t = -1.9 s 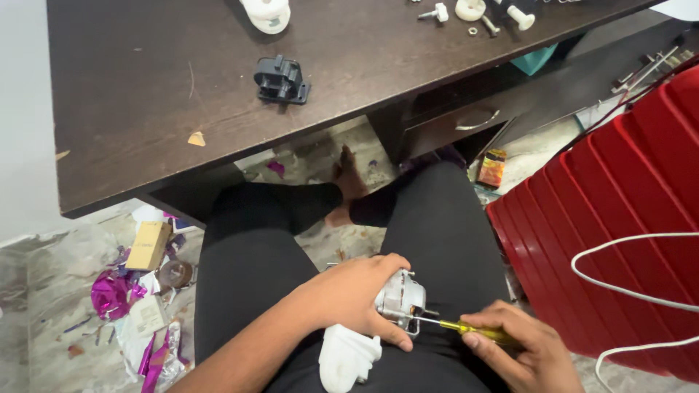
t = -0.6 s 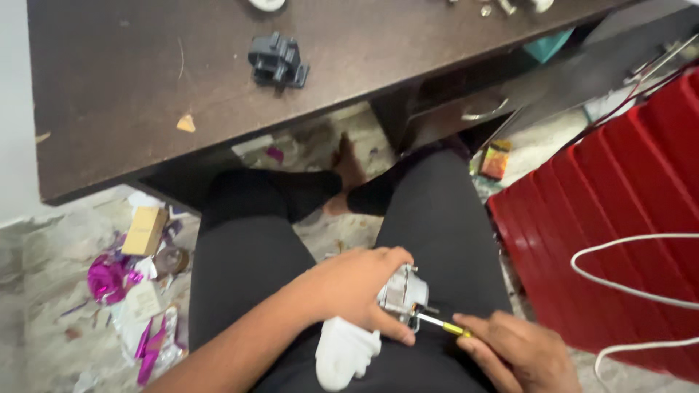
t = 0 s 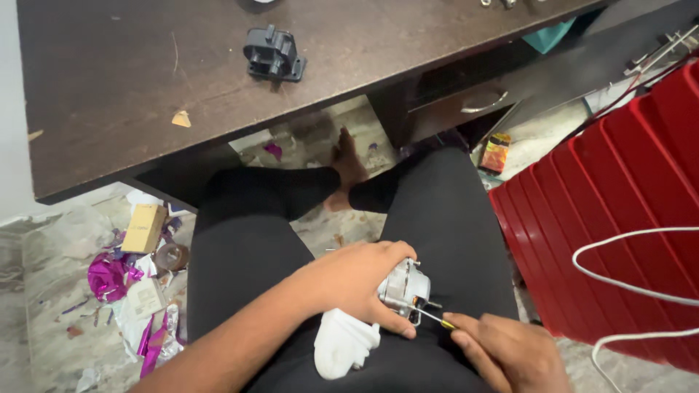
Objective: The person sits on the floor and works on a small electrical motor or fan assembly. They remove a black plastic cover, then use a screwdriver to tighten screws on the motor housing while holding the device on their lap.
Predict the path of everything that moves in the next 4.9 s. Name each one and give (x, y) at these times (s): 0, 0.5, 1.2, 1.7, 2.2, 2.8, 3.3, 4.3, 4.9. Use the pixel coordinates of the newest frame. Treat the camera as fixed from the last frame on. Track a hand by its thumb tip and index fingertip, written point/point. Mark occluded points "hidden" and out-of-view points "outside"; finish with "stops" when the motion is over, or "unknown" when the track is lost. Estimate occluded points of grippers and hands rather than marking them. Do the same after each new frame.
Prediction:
right hand: (457, 334)/(452, 315) (457, 328)/(453, 317) (457, 330)/(455, 304) (446, 322)/(440, 321) (455, 299)/(444, 317) (456, 327)/(452, 305) (455, 328)/(457, 311) (464, 322)/(457, 308) (462, 330)/(463, 309)

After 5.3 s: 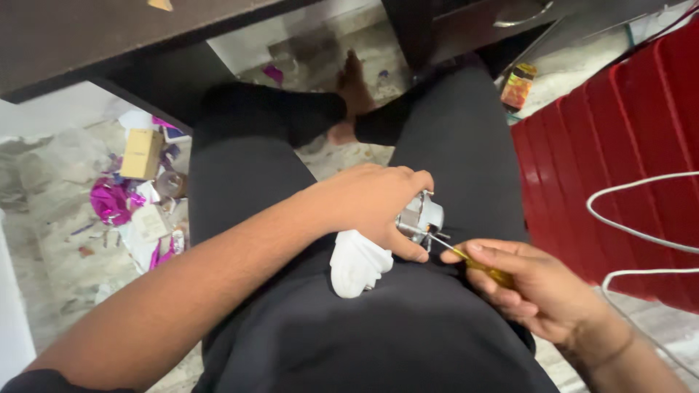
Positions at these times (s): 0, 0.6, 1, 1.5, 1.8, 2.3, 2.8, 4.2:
yellow-handled screwdriver: (467, 259) (461, 242) (458, 251) (457, 245) (458, 249) (457, 252) (459, 246) (489, 219)
right hand: (479, 250)/(456, 264) (468, 263)/(462, 236) (475, 253)/(464, 257) (465, 247)/(459, 233) (466, 262)/(462, 257) (476, 248)/(454, 260) (470, 262)/(465, 245) (499, 243)/(514, 209)

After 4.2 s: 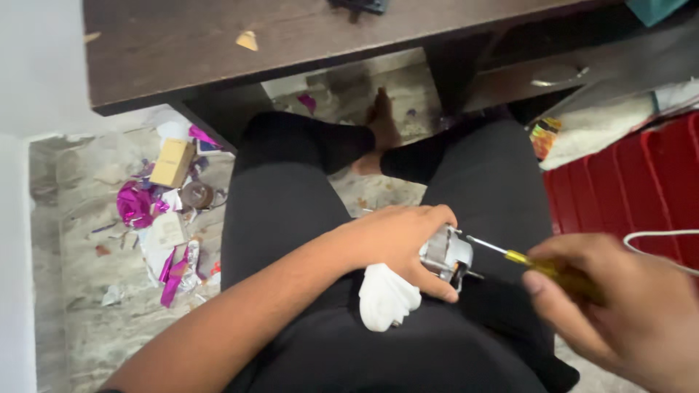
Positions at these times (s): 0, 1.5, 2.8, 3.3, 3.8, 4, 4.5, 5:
yellow-handled screwdriver: (526, 261) (474, 279) (479, 277) (478, 282) (491, 283) (498, 296) (511, 296) (513, 305)
metal fan motor with white plastic mount: (429, 261) (419, 255) (419, 253) (421, 255) (430, 258) (437, 261) (446, 269) (444, 265)
left hand: (448, 298)/(450, 226) (437, 292)/(462, 235) (441, 293)/(459, 229) (439, 295)/(453, 232) (451, 295)/(458, 224) (454, 301)/(464, 230) (461, 306)/(466, 234) (467, 305)/(466, 231)
right hand: (536, 287)/(553, 254) (491, 295)/(482, 282) (503, 303)/(491, 288) (496, 299)/(486, 285) (510, 309)/(493, 276) (502, 304)/(488, 303) (522, 312)/(524, 295) (514, 315)/(515, 303)

